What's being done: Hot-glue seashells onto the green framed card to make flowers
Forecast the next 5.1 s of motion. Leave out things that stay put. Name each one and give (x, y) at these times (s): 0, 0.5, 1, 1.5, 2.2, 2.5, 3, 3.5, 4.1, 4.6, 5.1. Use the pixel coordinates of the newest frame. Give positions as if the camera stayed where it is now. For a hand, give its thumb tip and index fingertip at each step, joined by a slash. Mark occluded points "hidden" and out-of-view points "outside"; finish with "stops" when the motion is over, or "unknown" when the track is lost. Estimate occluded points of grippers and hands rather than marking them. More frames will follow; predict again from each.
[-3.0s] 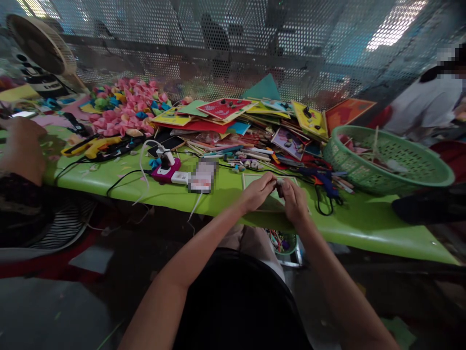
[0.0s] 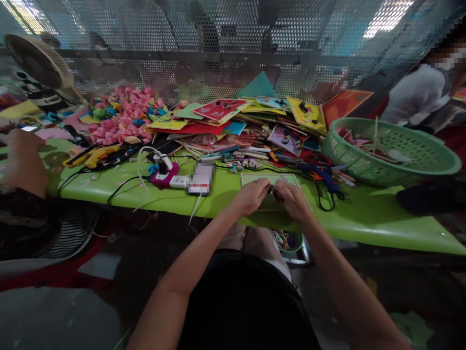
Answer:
small pale pink seashell: (273, 188) (275, 188) (274, 187) (274, 187) (275, 191) (272, 184) (272, 186) (274, 187) (265, 184) (243, 175) (241, 176)
left hand: (270, 188)/(268, 194) (273, 188)/(270, 193) (271, 188)/(269, 193) (271, 186)/(269, 194) (271, 202)/(271, 198) (269, 184)/(269, 190) (268, 192)/(270, 187) (269, 189)/(280, 184) (267, 182)/(264, 180) (247, 178)/(243, 172) (245, 179)/(242, 172)
right hand: (276, 183)/(281, 199) (277, 184)/(279, 199) (278, 184)/(279, 198) (278, 184)/(279, 198) (281, 183)/(280, 196) (275, 186)/(278, 198) (274, 187)/(276, 194) (274, 187)/(274, 199) (287, 185)/(284, 181) (325, 181)/(332, 178) (325, 181)/(331, 175)

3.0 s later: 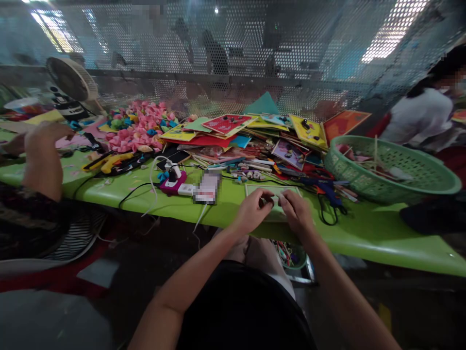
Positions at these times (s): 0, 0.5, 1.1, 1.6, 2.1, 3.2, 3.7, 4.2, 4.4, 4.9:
blue hot glue gun: (325, 188) (325, 188) (325, 188) (325, 188) (324, 187) (283, 206) (271, 206) stops
small pale pink seashell: (277, 197) (278, 198) (270, 195) (248, 185) (247, 186) (258, 194) stops
left hand: (273, 203)/(274, 198) (274, 201)/(284, 196) (271, 194)/(269, 192) (252, 189)/(248, 183) (250, 189)/(247, 183) (260, 198)/(258, 190) stops
right hand: (279, 199)/(280, 205) (279, 199)/(278, 211) (291, 197)/(288, 193) (328, 195)/(335, 193) (328, 195)/(334, 189) (296, 213)/(300, 217) (287, 211)/(292, 215) stops

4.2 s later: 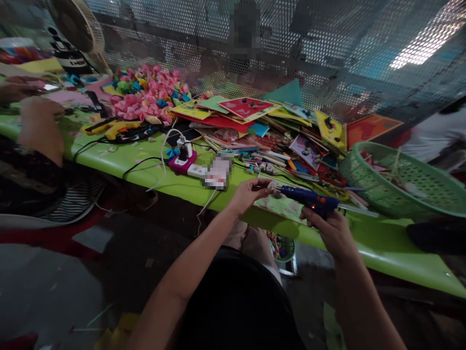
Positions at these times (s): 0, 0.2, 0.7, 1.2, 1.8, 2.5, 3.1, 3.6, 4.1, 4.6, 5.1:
blue hot glue gun: (315, 200) (313, 201) (314, 201) (315, 201) (316, 201) (317, 200) (380, 210) (396, 214) (410, 216) (418, 217) (430, 219)
small pale pink seashell: (272, 186) (272, 185) (272, 186) (272, 186) (272, 186) (272, 186) (267, 196) hidden hidden hidden hidden
left hand: (276, 191)/(273, 183) (276, 191)/(273, 183) (276, 190)/(273, 183) (276, 191)/(273, 184) (276, 190)/(273, 184) (274, 188)/(270, 183) (268, 198)/(272, 191) (261, 194)/(270, 196) (259, 197)/(268, 198) (257, 197)/(267, 198) (264, 199)/(267, 200)
right hand: (302, 209)/(304, 217) (301, 209)/(303, 217) (300, 210)/(303, 216) (301, 209)/(304, 214) (300, 210)/(303, 215) (300, 210)/(303, 216) (347, 217)/(340, 222) (346, 220)/(339, 222) (352, 220)/(343, 222) (355, 220)/(343, 222) (360, 222)/(344, 222)

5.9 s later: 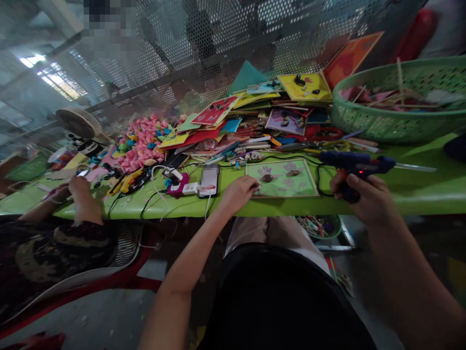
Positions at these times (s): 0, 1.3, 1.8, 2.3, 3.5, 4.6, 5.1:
blue hot glue gun: (358, 164) (398, 152) (402, 157) (406, 161) (394, 172) stops
left hand: (254, 188)/(258, 187) (238, 178)/(242, 174) (231, 166)/(232, 164) (232, 166)/(232, 164) (288, 195)/(287, 182) (284, 196)/(288, 184) (285, 198)/(291, 187)
right hand: (345, 176)/(338, 180) (382, 163)/(374, 166) unknown

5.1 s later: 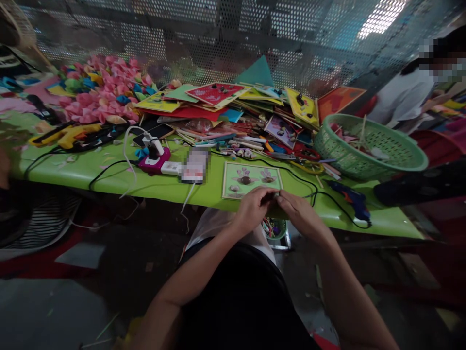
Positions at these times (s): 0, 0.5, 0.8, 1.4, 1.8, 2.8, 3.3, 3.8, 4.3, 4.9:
right hand: (278, 198)/(279, 207) (278, 201)/(279, 207) (281, 199)/(283, 209) (280, 201)/(281, 207) (281, 199)/(283, 209) (278, 204)/(284, 211) (282, 204)/(287, 213) (279, 200)/(282, 209) (281, 202)/(284, 211) (293, 200)/(289, 212)

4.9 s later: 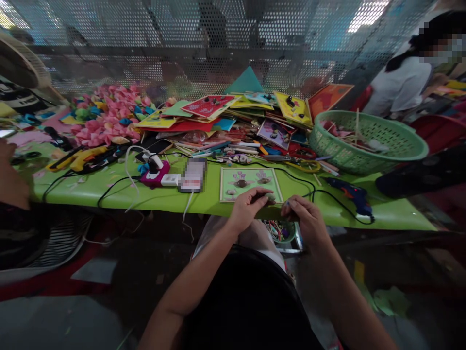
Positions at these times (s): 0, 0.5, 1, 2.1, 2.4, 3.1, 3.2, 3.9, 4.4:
blue hot glue gun: (354, 193) (354, 193) (354, 193) (354, 193) (354, 193) (394, 185) (402, 183) (333, 204) (318, 204)
small gray-white seashell: (271, 197) (273, 211) (281, 221) (279, 219) (264, 202) (267, 191) (268, 191) (268, 194) (269, 195)
left hand: (273, 198)/(273, 193) (280, 216)/(275, 206) (287, 225)/(279, 218) (284, 222)/(276, 214) (271, 205)/(268, 196) (274, 196)/(269, 188) (273, 196)/(268, 188) (274, 198)/(268, 190) (274, 199)/(267, 191)

